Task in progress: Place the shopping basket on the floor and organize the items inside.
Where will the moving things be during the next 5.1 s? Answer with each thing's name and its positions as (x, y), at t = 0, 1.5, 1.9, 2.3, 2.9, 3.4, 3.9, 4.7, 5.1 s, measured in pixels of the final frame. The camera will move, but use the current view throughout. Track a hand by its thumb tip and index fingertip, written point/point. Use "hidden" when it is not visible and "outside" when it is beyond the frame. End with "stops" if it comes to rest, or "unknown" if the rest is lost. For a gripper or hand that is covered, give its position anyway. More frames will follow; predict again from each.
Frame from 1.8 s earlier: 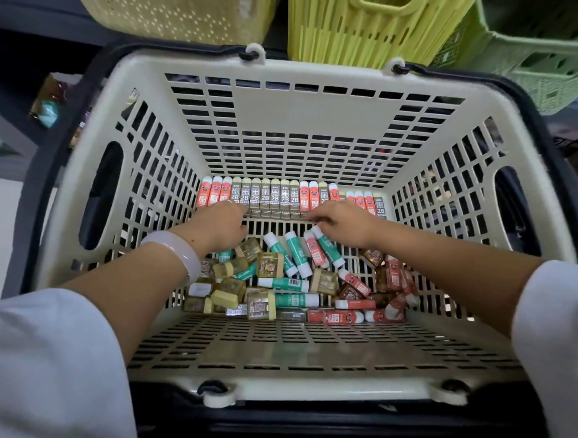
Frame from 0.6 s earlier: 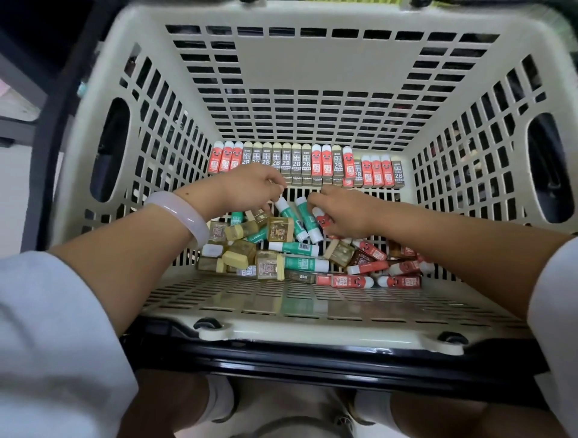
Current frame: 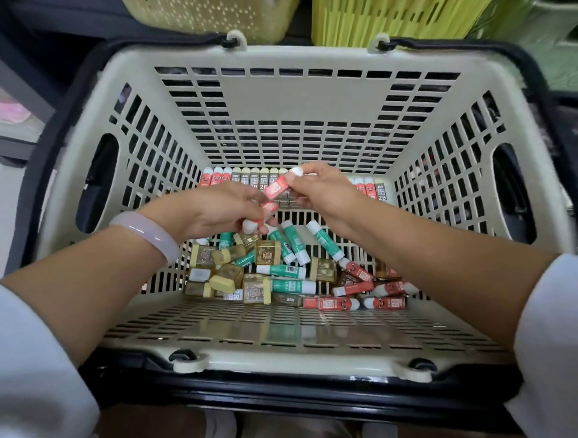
red pencil lead case: (281, 184) hidden (335, 186) stops
red pencil lead case: (261, 216) (269, 200) (348, 185) (345, 186) stops
left hand: (271, 214)/(278, 206) (271, 198)/(268, 192) (260, 188)/(265, 190) (262, 191)/(269, 193) (295, 214)/(300, 213) (290, 220)/(294, 220) (291, 221)/(295, 219) (309, 195)/(318, 190) (311, 222)/(316, 194)
right hand: (285, 177)/(290, 174) (270, 186)/(256, 171) (345, 180)/(356, 185) (351, 189)/(347, 185) (393, 283)/(367, 267) (380, 301)/(356, 266) (384, 311)/(367, 301) (290, 167)/(272, 186) (304, 170)/(288, 181)

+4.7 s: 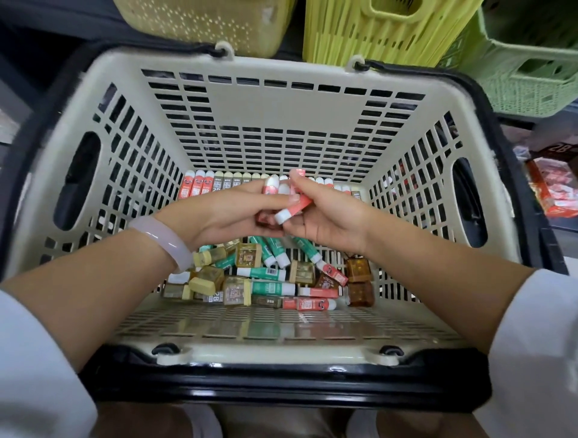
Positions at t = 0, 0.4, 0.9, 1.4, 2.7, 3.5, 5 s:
red pencil lead case: (297, 179) (296, 184) (314, 187) (345, 192) stops
red pencil lead case: (293, 209) (286, 218) (284, 201) (268, 201) (351, 198) hidden hidden
red pencil lead case: (271, 187) (272, 197) (267, 192) (253, 191) (252, 187) (304, 186) (335, 189)
red pencil lead case: hidden (287, 192) (279, 192) (261, 189) (260, 189) (264, 183) (248, 180)
left hand: (303, 201)/(309, 196) (303, 227)/(306, 200) (291, 207)/(289, 198) (276, 201)/(273, 194) (264, 198)/(266, 194) (284, 196)/(281, 193) (254, 190)/(256, 186)
right hand: (284, 173)/(267, 192) (296, 177)/(279, 188) (312, 179)/(302, 195) (348, 185)/(354, 189) (358, 197)/(354, 195) (286, 190)/(286, 184) (320, 182)/(315, 180)

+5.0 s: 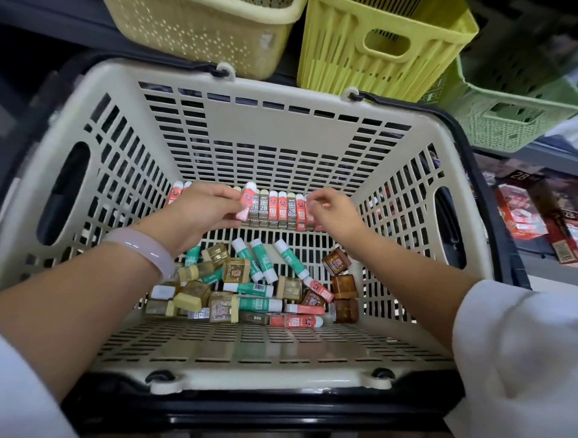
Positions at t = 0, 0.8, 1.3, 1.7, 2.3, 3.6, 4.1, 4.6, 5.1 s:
red pencil lead case: (322, 206) (353, 212) stops
red pencil lead case: (246, 200) (180, 192) (219, 191) (250, 190) stops
red pencil lead case: hidden hidden hidden (306, 321) (273, 253) (255, 237) (253, 232) (257, 228) (330, 212)
red pencil lead case: hidden hidden hidden hidden hidden (248, 218) (247, 213) (248, 211) (310, 198)
grey 2B lead case: hidden hidden hidden hidden (293, 312) (275, 301) (288, 262) (302, 219) (362, 198)
grey 2B lead case: (254, 319) (254, 319) (254, 319) (254, 319) (254, 319) hidden (263, 312) (295, 233) (349, 219)
left hand: (246, 206)/(248, 202) (160, 183)/(157, 162) (195, 189)/(192, 177) (261, 248)/(262, 238) (282, 230)/(288, 239) (263, 230)/(263, 229) (261, 226)/(259, 221) (267, 228)/(250, 213) (344, 204)/(335, 205)
right hand: (310, 200)/(305, 197) (176, 185)/(181, 190) (247, 219)/(247, 226) (299, 315)/(297, 303) (269, 241)/(266, 240) (274, 305)/(275, 293) (262, 316)/(255, 302) (295, 229)/(287, 224) (344, 205)/(336, 205)

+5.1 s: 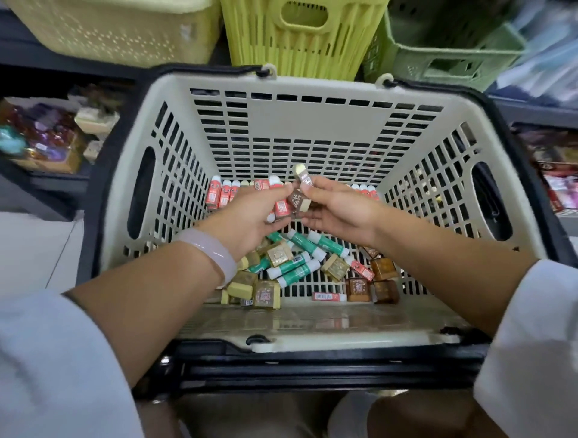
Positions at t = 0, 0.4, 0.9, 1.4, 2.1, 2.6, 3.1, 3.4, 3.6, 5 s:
red pencil lead case: (279, 197) (244, 183) (217, 195) (216, 192) (230, 193) (251, 199) (243, 189) stops
red pencil lead case: (262, 186) (229, 176) (207, 198) (204, 192) (217, 193) (226, 197) (240, 211) (252, 193) stops
grey 2B lead case: (304, 177) (275, 176) (224, 189) stops
grey 2B lead case: (299, 200) (263, 198) (236, 225) (241, 201) (234, 188) stops
left hand: (295, 187)/(290, 189) (264, 190)/(255, 186) (239, 208)/(232, 202) (232, 200)/(230, 194) (231, 201)/(235, 196) (241, 201)/(242, 202) (244, 193)/(238, 199) (246, 192)/(244, 195) (258, 196)/(251, 203) (304, 237)/(307, 237)
right hand: (296, 188)/(287, 189) (276, 176)/(271, 186) (231, 190)/(224, 192) (239, 192)/(240, 190) (245, 180)/(235, 183) (250, 193)/(252, 191) (254, 183)/(246, 188) (256, 193)/(257, 187) (255, 195)/(254, 193) (353, 264)/(354, 261)

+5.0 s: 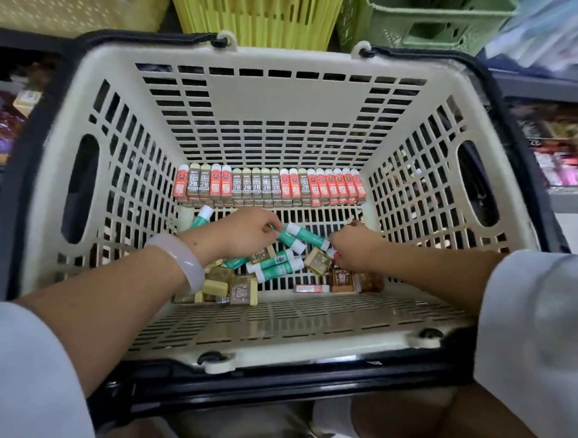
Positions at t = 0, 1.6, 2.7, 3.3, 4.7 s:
red pencil lead case: (332, 254) (238, 181) (202, 186) stops
red pencil lead case: (312, 289) (223, 183) (247, 179) (213, 185) (213, 185)
left hand: (280, 227)/(285, 227) (215, 189)/(208, 188) (218, 179)/(224, 188) (242, 263)/(249, 265) (263, 251)/(257, 214)
right hand: (335, 253)/(336, 249) (245, 185)/(240, 188) (248, 167)/(248, 178) (281, 292)/(261, 286) (315, 252)/(312, 251)

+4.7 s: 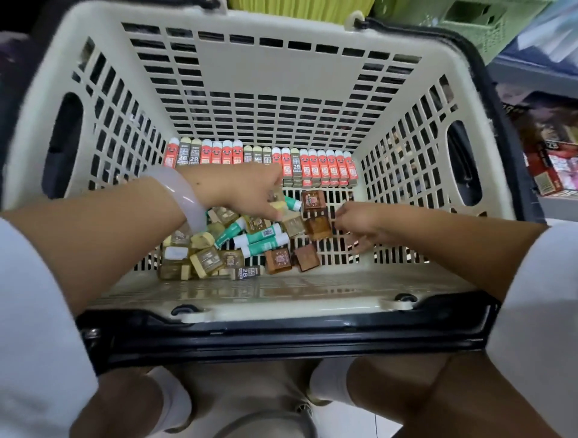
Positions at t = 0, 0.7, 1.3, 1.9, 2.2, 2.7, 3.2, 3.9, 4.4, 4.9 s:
dark brown sharpener: (306, 257) (294, 259) (356, 258) (362, 261) stops
yellow sharpener: (293, 225) (280, 204) (311, 212) (307, 202) (351, 239) (365, 249) stops
amber sharpener: (318, 228) (318, 228) (318, 228) (318, 228) (318, 228) (314, 218) (327, 220) (366, 237) stops
brown sharpener: (278, 260) (278, 260) (278, 260) (278, 260) (278, 260) (270, 263) (277, 262) (296, 248) (306, 197) (329, 213)
left hand: (285, 216)/(280, 183) (300, 223)/(290, 197) (321, 227)/(311, 207) (301, 218)/(298, 206) (295, 255)/(297, 244) (271, 262)/(278, 248) (272, 271)/(282, 254) (296, 249)/(293, 244) (301, 188)/(300, 197) (254, 224)/(267, 211)
right hand: (331, 226)/(328, 226) (290, 266)/(278, 227) (356, 256)/(350, 246) (301, 220)/(295, 209) (346, 247)/(335, 234) (322, 213)/(314, 206) (319, 233)/(314, 215) (357, 234)/(345, 239) (304, 207)/(297, 200) (319, 207)/(324, 200)

